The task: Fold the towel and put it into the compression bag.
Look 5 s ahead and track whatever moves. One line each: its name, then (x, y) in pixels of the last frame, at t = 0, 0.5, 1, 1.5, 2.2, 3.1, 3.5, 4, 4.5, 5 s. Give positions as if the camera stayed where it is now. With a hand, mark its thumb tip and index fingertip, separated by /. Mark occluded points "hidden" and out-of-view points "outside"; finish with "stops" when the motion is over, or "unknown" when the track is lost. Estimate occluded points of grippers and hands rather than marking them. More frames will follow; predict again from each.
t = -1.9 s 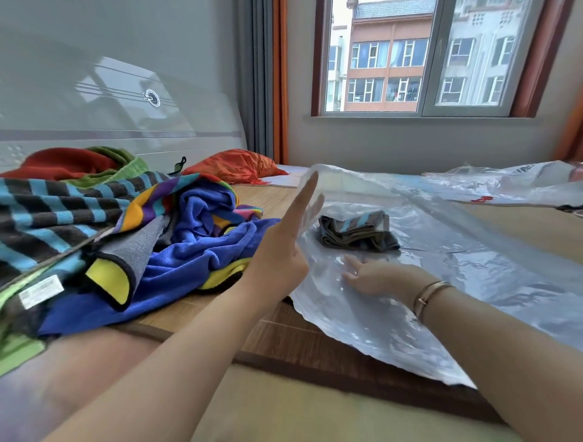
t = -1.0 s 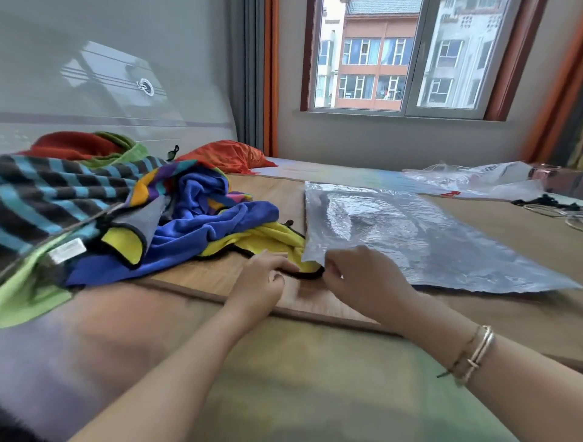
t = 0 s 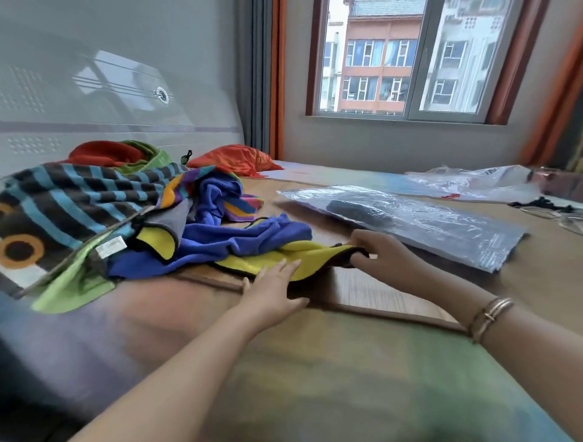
gray and yellow towel: (296, 258) (316, 279) (277, 291) (324, 266) (341, 280) (340, 277) (329, 234) (356, 188) (331, 297) (339, 276)
left hand: (308, 298)/(299, 258) (299, 252)/(311, 258) (276, 261)/(277, 236) (281, 251)/(289, 223) (317, 277)/(318, 281) (287, 266)/(296, 257) (276, 170)/(285, 171) (265, 162)/(260, 176) (259, 285)/(255, 298) (284, 230)/(276, 235)
right hand: (350, 256)/(356, 259) (325, 314)/(315, 272) (303, 277)/(295, 273) (358, 271)/(362, 272) (407, 253)/(424, 266) (384, 230)/(375, 228) (397, 182)/(386, 185) (413, 163)/(418, 164) (393, 296)/(397, 301) (383, 252)/(391, 259)

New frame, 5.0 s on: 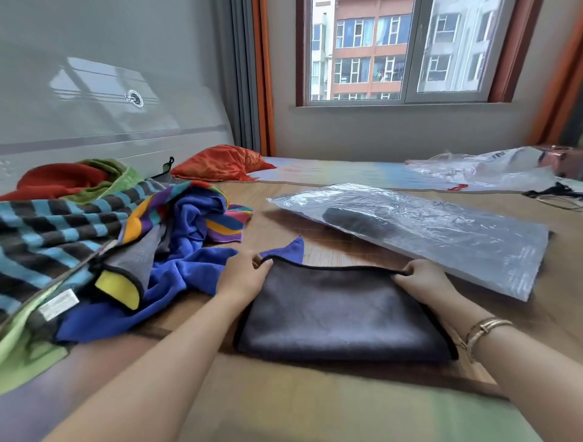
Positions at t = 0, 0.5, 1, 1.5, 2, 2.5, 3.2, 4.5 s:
clear plastic compression bag: (424, 230) (424, 230) (424, 230) (424, 230) (424, 230) (424, 230) (430, 225) (458, 246)
gray and yellow towel: (342, 310) (333, 318) (346, 319) (358, 321) (314, 333) (422, 377) outside (504, 346)
left hand: (272, 260)/(263, 266) (347, 313)/(341, 295) (367, 338)/(351, 300) (322, 291)/(318, 284) (288, 308)/(269, 321) (374, 327)/(371, 315) (538, 283)/(532, 289) (399, 269)/(441, 224)
right hand: (392, 276)/(402, 284) (389, 265)/(381, 295) (408, 299)/(413, 279) (392, 255)/(396, 226) (320, 303)/(308, 283) (424, 328)/(386, 286) outside (487, 287)/(494, 281)

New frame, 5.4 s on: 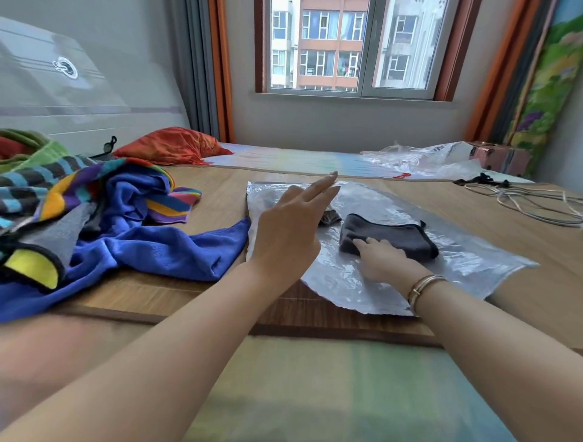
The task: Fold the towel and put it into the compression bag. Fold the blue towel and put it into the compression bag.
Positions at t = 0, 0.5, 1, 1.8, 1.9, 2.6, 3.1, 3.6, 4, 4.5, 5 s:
clear plastic compression bag: (383, 255) (372, 237) (359, 240) (383, 215) (383, 216) (340, 218) stops
gray and yellow towel: (387, 237) (374, 220) (369, 215) (387, 203) stops
blue patterned towel: (146, 255) (146, 255) (146, 255) (146, 255) (146, 255) (146, 255) (174, 276) (181, 293) (208, 313) (243, 284) (248, 259)
left hand: (294, 227)/(337, 184) (281, 227)/(322, 191) (275, 221)/(317, 187) (327, 221)/(361, 183) (324, 225)/(356, 188) (164, 301)/(184, 275) (147, 287)/(126, 268) (126, 289)/(118, 319) (153, 288)/(151, 289) (174, 226)/(197, 231) (96, 217)/(123, 231)
right hand: (360, 262)/(356, 239) (352, 233)/(352, 233) (351, 227)/(357, 219) (362, 246)/(363, 234) (362, 244)/(362, 233) (201, 280)/(214, 262) (201, 299)/(207, 302) (171, 299)/(173, 284) (133, 328)/(167, 324) (254, 236)/(250, 243) (316, 185)/(318, 189)

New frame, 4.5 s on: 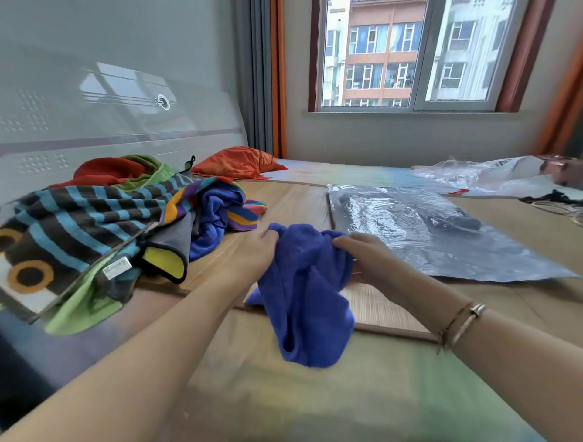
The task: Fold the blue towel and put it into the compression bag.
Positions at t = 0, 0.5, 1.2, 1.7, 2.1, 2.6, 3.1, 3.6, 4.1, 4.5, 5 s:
blue patterned towel: (305, 287) (309, 266) (303, 260) (304, 292) (303, 297) (272, 211) (272, 275) (277, 282) (280, 291) (307, 283) (277, 307)
left hand: (271, 233)/(290, 238) (217, 224)/(233, 235) (191, 192)/(190, 189) (173, 216)/(202, 208) (205, 242)/(212, 233) (185, 151)/(182, 148) (190, 280)/(181, 279) (200, 253)/(194, 255) (281, 289)/(274, 270) (306, 292)/(300, 276) (213, 278)/(215, 298)
right hand: (333, 244)/(330, 249) (385, 203)/(388, 207) (407, 176)/(385, 151) (397, 202)/(381, 190) (380, 221)/(366, 221) (342, 147)/(345, 144) (346, 274)/(352, 277) (326, 246)/(334, 248) (325, 279)/(344, 285) (337, 251)/(335, 248) (241, 258)/(247, 268)

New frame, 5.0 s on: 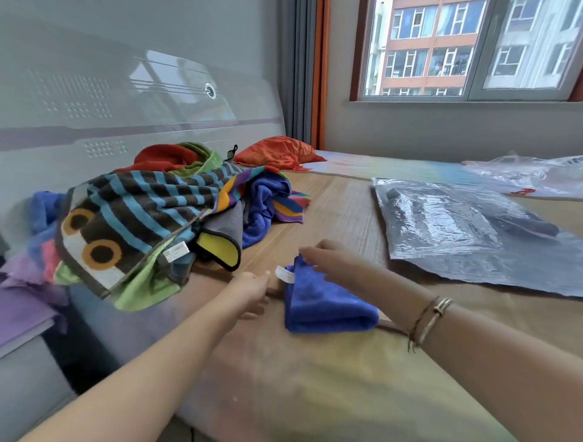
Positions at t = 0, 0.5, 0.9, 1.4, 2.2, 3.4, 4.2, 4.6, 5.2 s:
clear plastic compression bag: (469, 235) (469, 235) (469, 235) (469, 235) (558, 237) (497, 240) (500, 243) (410, 242) (410, 242)
blue patterned towel: (323, 303) (327, 298) (412, 301) (492, 306) (452, 276) (405, 220) (400, 219) stops
left hand: (268, 269)/(270, 289) (310, 293)/(302, 293) (403, 254)/(412, 249) (454, 237)/(449, 254) (411, 230)/(441, 199) (396, 218)/(419, 174) (388, 234)/(419, 194) (329, 263)/(353, 257) (231, 261)/(234, 243)
right hand: (300, 251)/(306, 262) (320, 286)/(313, 262) (442, 267)/(403, 209) (515, 279)/(525, 273) (457, 244)/(460, 248) (405, 222)/(438, 217) (389, 246)/(389, 229) (379, 256)/(383, 257) (294, 274)/(294, 255)

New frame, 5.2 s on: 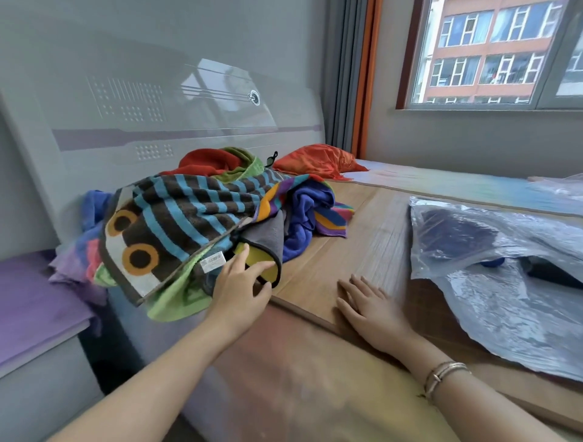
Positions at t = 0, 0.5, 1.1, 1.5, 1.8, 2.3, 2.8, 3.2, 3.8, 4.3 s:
gray and yellow towel: (261, 248) (267, 244) (332, 229) (385, 234) (416, 246) (454, 296) (443, 371) (444, 368) (421, 357) (383, 306)
left hand: (270, 278)/(275, 258) (289, 276)/(295, 260) (310, 273)/(325, 268) (357, 293)/(347, 256) (365, 271)/(368, 276) (439, 75)/(425, 83) (439, 226)/(424, 226) (442, 225)/(441, 214) (440, 206)/(443, 194) (375, 154)/(387, 134)
right hand: (339, 298)/(339, 275) (344, 289)/(338, 278) (373, 201)/(363, 205) (460, 175)/(447, 186) (532, 140)/(514, 179) outside (572, 246)/(561, 223) (475, 243)/(489, 263) (443, 200)/(443, 231) outside/(568, 244)

